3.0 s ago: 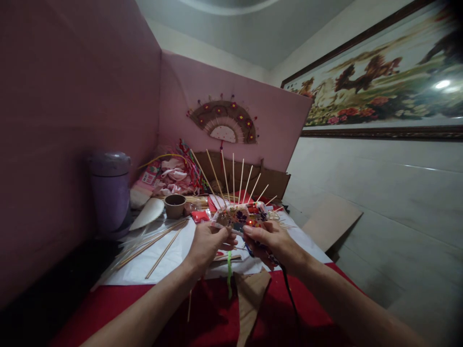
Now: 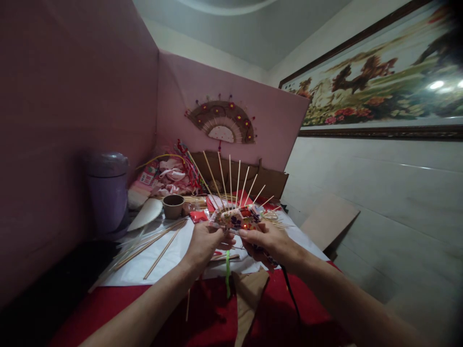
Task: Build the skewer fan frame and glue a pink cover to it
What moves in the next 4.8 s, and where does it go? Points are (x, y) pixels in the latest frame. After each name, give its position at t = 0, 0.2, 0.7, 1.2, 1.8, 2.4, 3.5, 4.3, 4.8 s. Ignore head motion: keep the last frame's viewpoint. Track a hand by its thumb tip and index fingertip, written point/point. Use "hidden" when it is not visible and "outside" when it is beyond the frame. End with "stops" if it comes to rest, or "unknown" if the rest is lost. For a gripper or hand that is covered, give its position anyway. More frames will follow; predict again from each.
skewer fan frame with semicircular cardboard base: (230, 203) (230, 203) (230, 203) (227, 204) (217, 202) (218, 194) (237, 197) (237, 198) (232, 202)
floral-patterned hot glue gun: (245, 221) (244, 221) (246, 218) (246, 215) (284, 213) (275, 239) (281, 244) stops
left hand: (237, 226)/(232, 232) (237, 226)/(233, 233) (234, 225)/(231, 233) (232, 223)/(230, 231) (218, 217)/(218, 221) (216, 211)/(216, 214) unknown
right hand: (238, 231)/(252, 250) (239, 229)/(252, 249) (240, 226)/(247, 243) (240, 223)/(243, 239) (276, 217)/(272, 231) (267, 238)/(263, 231) (243, 207)/(243, 215) (241, 208)/(240, 215) (238, 211)/(235, 220)

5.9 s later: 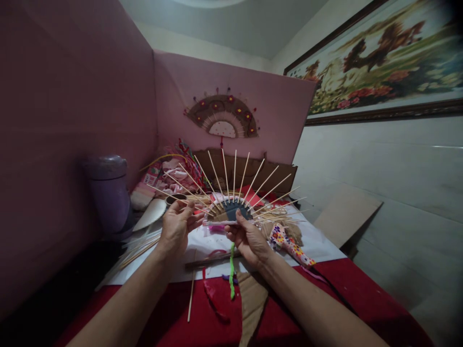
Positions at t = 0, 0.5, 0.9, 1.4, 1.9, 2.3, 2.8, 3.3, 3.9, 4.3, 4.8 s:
left hand: (196, 201)/(191, 205) (197, 203)/(191, 206) (197, 203)/(191, 206) (197, 204)/(191, 207) (198, 204)/(191, 207) (199, 202)/(194, 207) (208, 207)/(200, 211) (209, 208)/(201, 211) (211, 208)/(202, 212) (216, 211)/(207, 215) (217, 212)/(207, 215)
right hand: (237, 210)/(235, 220) (237, 210)/(235, 220) (236, 212)/(235, 220) (236, 212)/(234, 221) (236, 213)/(235, 220) (236, 212)/(235, 221) (236, 211)/(235, 220) (237, 212)/(235, 220) (237, 213)/(233, 223) (231, 217)/(229, 225) (228, 222)/(228, 224)

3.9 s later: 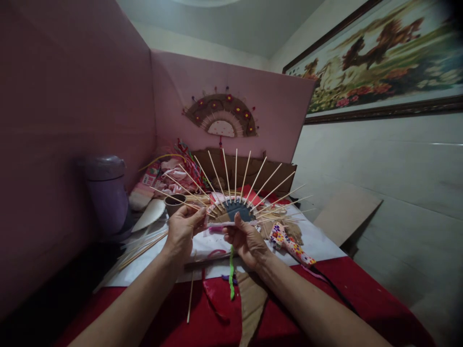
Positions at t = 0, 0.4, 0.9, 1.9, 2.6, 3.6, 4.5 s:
skewer fan frame with semicircular cardboard base: (232, 200) (236, 204) (237, 204) (242, 205) stops
left hand: (210, 208)/(201, 212) (214, 211)/(206, 214) (216, 212)/(206, 215) (220, 213)/(212, 215) stops
right hand: (236, 212)/(233, 222) (230, 216)/(229, 224) (227, 222)/(228, 224) stops

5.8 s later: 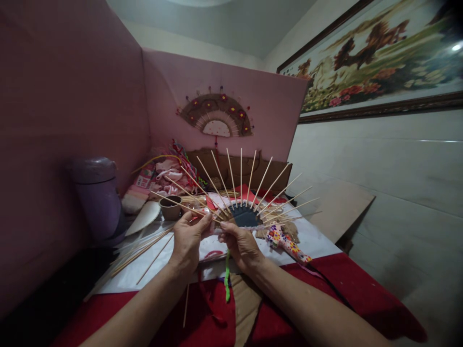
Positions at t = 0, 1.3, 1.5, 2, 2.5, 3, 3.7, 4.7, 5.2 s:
right hand: (222, 224)/(222, 226) (232, 213)/(230, 220) (232, 213)/(230, 219) (232, 213)/(232, 221) (232, 214)/(229, 221) (230, 214)/(225, 219) (230, 215)/(225, 220) (232, 212)/(229, 219) (233, 212)/(230, 221)

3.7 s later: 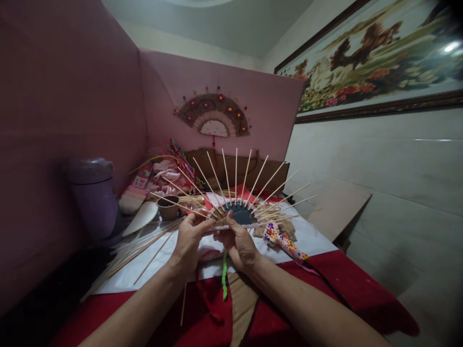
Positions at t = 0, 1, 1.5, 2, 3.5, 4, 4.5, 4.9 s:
skewer fan frame with semicircular cardboard base: (233, 204) (235, 204) (234, 203) (237, 204) (223, 202) (209, 188) (207, 191) (207, 193)
floral-patterned hot glue gun: (279, 237) (279, 237) (279, 237) (279, 237) (279, 237) (279, 237) (284, 233) (287, 231)
bamboo skewer: (184, 207) (186, 203) (186, 203) (190, 200) (172, 187) (154, 183) (156, 180) (158, 181)
left hand: (215, 219)/(211, 216) (207, 211)/(207, 212) (207, 211)/(201, 216) (202, 211)/(203, 215) (222, 219)/(224, 223) (204, 208)/(203, 210) stops
right hand: (226, 214)/(222, 219) (229, 212)/(226, 218) (230, 211)/(227, 220) (232, 210)/(230, 218) (232, 208)/(215, 218) (208, 243)/(206, 245) unknown

